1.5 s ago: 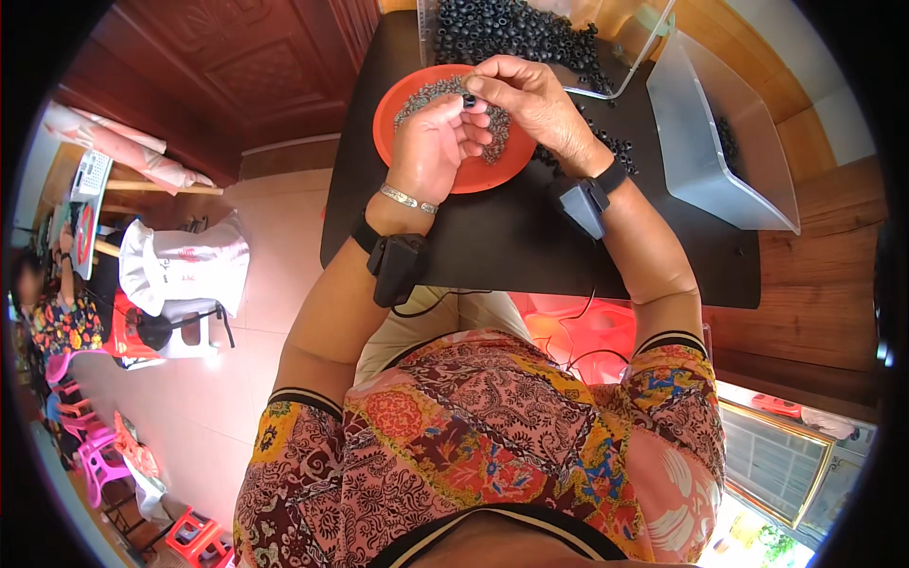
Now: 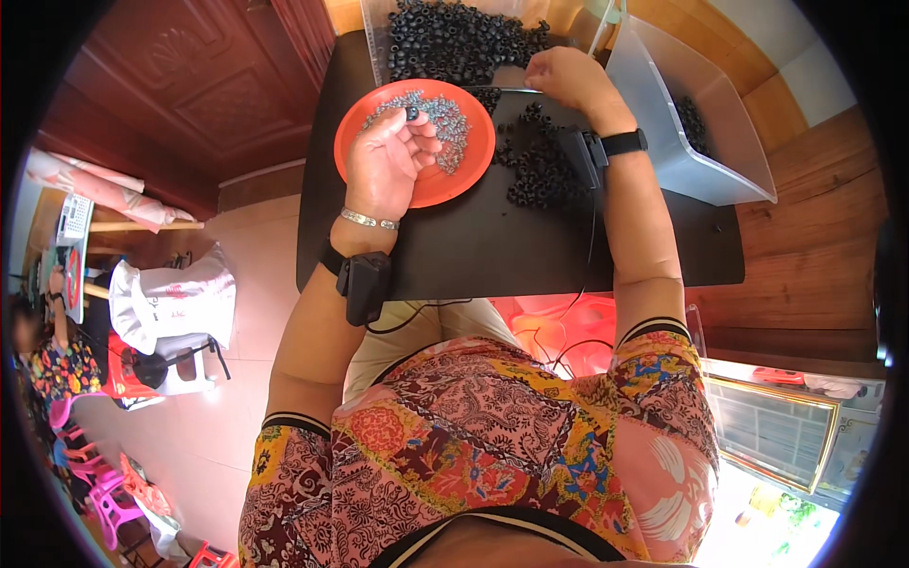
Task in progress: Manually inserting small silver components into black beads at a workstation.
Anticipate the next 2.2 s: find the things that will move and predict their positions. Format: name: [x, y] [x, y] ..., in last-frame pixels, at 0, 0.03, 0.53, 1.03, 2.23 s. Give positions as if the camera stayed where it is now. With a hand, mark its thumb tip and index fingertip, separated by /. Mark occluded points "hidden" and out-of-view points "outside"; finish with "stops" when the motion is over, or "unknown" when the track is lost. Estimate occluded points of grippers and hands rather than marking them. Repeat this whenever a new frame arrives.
right hand: [527, 80]/[532, 74] [529, 84]/[535, 78] [529, 103]/[531, 97] [526, 111]/[529, 103] [449, 83]/[430, 81]

